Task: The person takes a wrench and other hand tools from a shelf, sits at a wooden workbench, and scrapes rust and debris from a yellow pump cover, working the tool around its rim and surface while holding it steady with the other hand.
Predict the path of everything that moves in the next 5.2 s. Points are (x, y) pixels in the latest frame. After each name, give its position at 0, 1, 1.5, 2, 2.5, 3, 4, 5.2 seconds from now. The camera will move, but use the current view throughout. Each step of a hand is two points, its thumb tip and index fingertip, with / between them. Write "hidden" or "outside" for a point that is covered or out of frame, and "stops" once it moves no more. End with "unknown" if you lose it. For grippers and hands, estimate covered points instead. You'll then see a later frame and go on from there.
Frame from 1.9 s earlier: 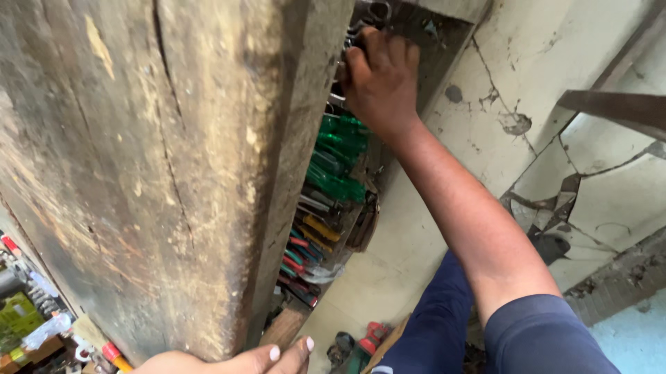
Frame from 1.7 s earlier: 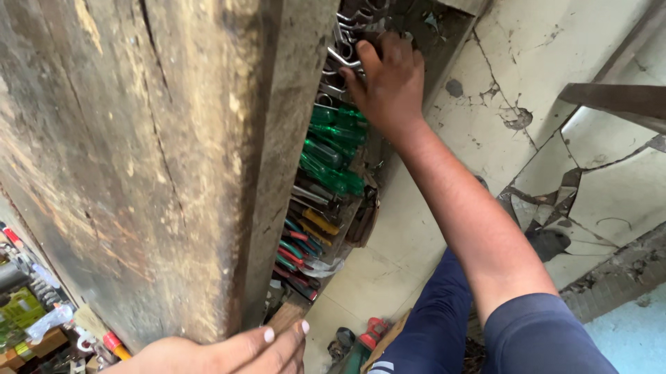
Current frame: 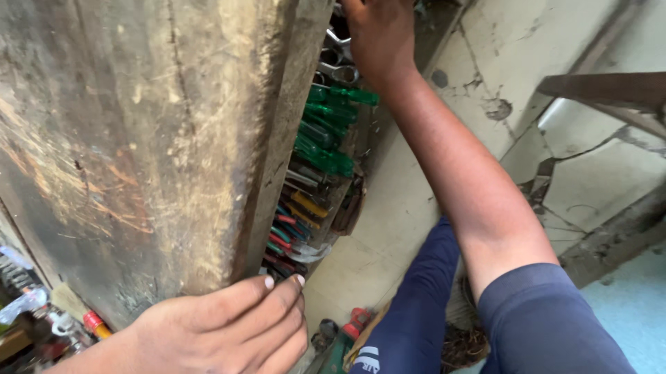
silver open-ended wrench: hidden hidden hidden hidden (378, 21) (394, 13) hidden hidden
left hand: (279, 334)/(295, 312) (368, 82)/(349, 64) (362, 79)/(348, 42) (363, 75)/(345, 32) (371, 87)/(342, 48) (371, 96)/(338, 58) (362, 91)/(348, 81) (380, 77)/(363, 67)
right hand: (359, 15)/(351, 0) outside unknown

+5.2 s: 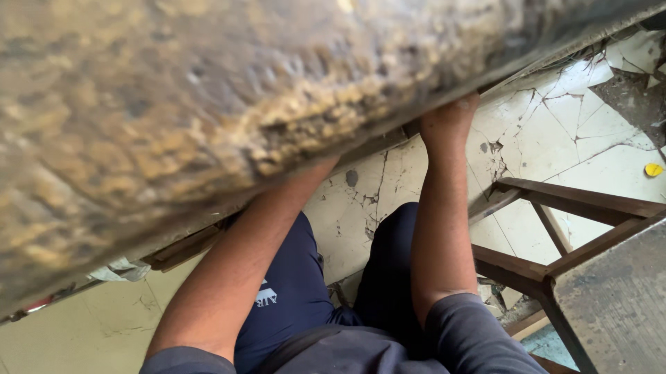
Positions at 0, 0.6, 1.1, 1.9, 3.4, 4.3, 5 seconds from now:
left hand: (340, 130)/(332, 110) (339, 136)/(333, 119) (338, 126)/(331, 96) (300, 155)/(285, 130) (323, 147)/(312, 120) (355, 170)/(338, 111) (369, 158)/(338, 97)
right hand: (424, 85)/(433, 77) (427, 87)/(445, 60) (407, 71)/(416, 58) (410, 82)/(421, 69) (406, 67)/(416, 54) (373, 140)/(384, 112) (404, 75)/(411, 52)

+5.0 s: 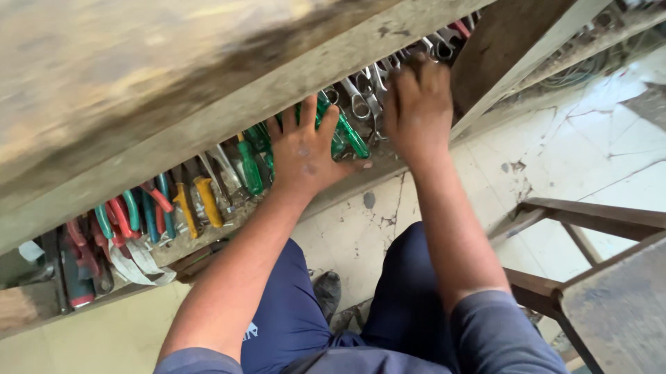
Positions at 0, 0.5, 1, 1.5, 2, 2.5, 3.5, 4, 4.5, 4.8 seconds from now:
left hand: (365, 169)/(332, 108) (376, 155)/(348, 98) (377, 151)/(353, 91) (377, 151)/(350, 90) (372, 154)/(346, 94) (384, 212)/(353, 148) unknown
right hand: (394, 84)/(398, 60) outside outside outside outside (420, 222)/(409, 199) unknown

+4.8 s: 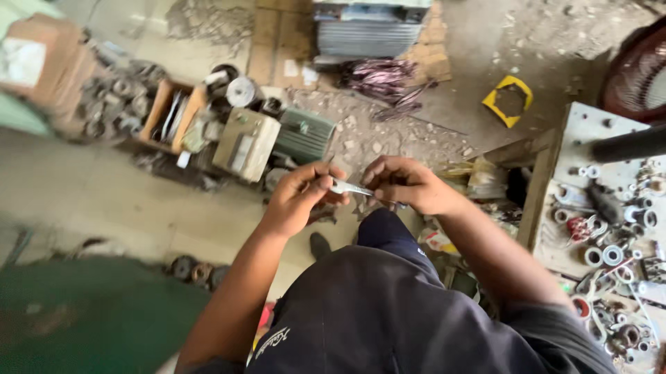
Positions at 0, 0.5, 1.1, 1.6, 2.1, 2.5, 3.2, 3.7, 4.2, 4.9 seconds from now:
silver open-ended wrench: (360, 191) (464, 44) (596, 8) (643, 116) outside outside outside outside outside outside
left hand: (328, 177)/(341, 172) (428, 41)/(433, 36) outside (615, 43)/(606, 46) (660, 102)/(652, 103) (665, 142)/(653, 145) outside outside outside outside
right hand: (380, 195)/(369, 180) (477, 55)/(480, 44) (595, 6)/(582, 8) (643, 112)/(637, 114) outside outside outside outside outside outside

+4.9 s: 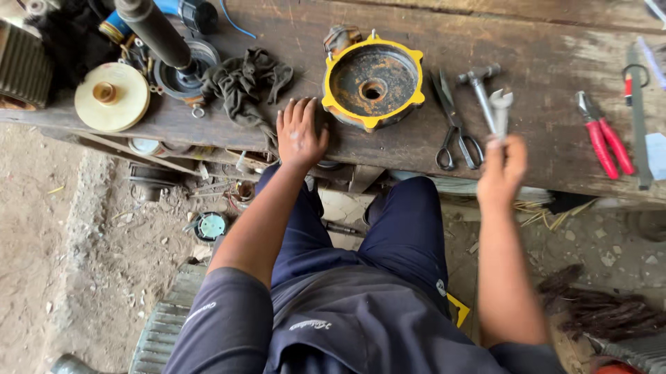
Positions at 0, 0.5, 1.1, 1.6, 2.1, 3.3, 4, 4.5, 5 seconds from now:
silver open-ended wrench: (502, 125) (407, 123) (410, 125) (422, 137) (424, 158) (424, 169) (414, 171) (437, 109) (424, 109)
yellow-rimmed rusty pump cover: (373, 84) (373, 84) (375, 86) (373, 76) (364, 84) (367, 103) (368, 111) stops
left hand: (325, 127)/(313, 96) (316, 64)/(309, 50) (331, 48)/(319, 28) (329, 130)/(298, 85) (342, 158)/(315, 129) (386, 157)/(388, 139) (383, 165)/(390, 141) (377, 103)/(390, 76) (404, 107)/(418, 92)
right hand: (494, 143)/(491, 146) (402, 138)/(400, 137) (405, 136)/(403, 134) (421, 152)/(418, 146) (424, 172)/(428, 160) (423, 183)/(428, 172) (414, 186)/(419, 175) (422, 123)/(436, 119) (404, 118)/(422, 112)

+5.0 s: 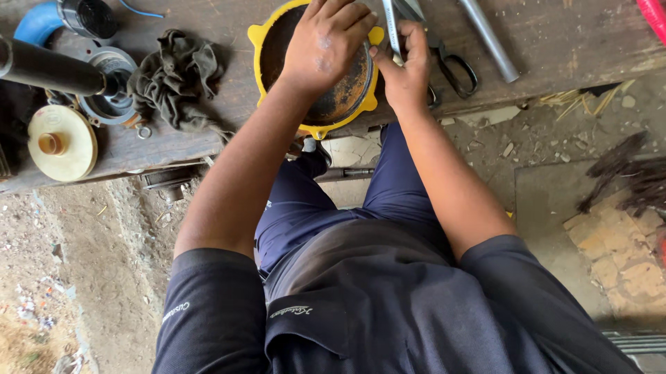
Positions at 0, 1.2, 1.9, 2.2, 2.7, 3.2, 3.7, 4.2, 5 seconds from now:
silver open-ended wrench: (392, 28) (378, 14) (410, 65) (406, 70) (401, 61) (398, 62) (395, 65) (393, 66) (400, 58)
yellow-rimmed rusty pump cover: (316, 66) (310, 66) (309, 64) (314, 51) stops
left hand: (359, 43)/(370, 15) (374, 99)/outside (372, 84)/(359, 4) (377, 68)/outside (379, 66)/outside (379, 70)/outside stops
right hand: (372, 49)/(391, 33) (365, 30)/(377, 13) (420, 81)/(421, 68) (415, 88)/(413, 67) (413, 79)/(407, 58) (413, 81)/(402, 57) (411, 85)/(399, 58) stops

